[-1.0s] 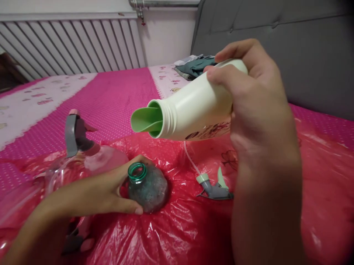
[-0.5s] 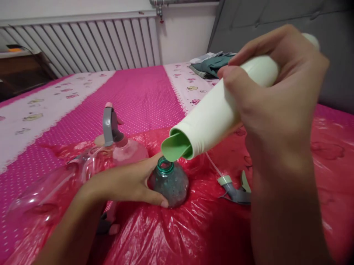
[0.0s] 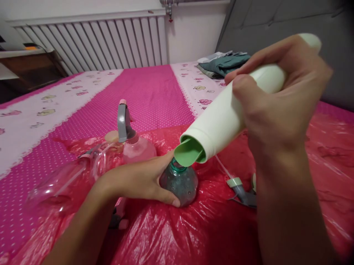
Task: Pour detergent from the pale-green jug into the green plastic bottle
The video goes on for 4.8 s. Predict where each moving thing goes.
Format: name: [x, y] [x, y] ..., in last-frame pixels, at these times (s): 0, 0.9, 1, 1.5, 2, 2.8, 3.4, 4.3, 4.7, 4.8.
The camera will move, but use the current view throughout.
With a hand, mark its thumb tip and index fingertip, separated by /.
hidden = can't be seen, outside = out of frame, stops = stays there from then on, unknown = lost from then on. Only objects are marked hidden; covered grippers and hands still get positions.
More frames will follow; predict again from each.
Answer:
pale-green detergent jug: [242, 105] [256, 89] [259, 83] [264, 83] [257, 85] [258, 81] [261, 82] [253, 84] stops
left hand: [180, 206]/[192, 155] [182, 208]/[192, 158] [184, 209]/[191, 157] [183, 209]/[191, 157] [183, 210]/[190, 159] [183, 211]/[190, 158] [181, 208]/[189, 165] [184, 209]/[190, 161] [184, 208]/[187, 167] [184, 209]/[188, 166]
right hand: [241, 76]/[238, 74] [246, 76]/[255, 67] [248, 75]/[254, 69] [249, 74]/[257, 69] [251, 73]/[256, 62] [252, 73]/[266, 54] [262, 67]/[278, 57] [261, 66]/[275, 54] [258, 64]/[273, 56] unknown

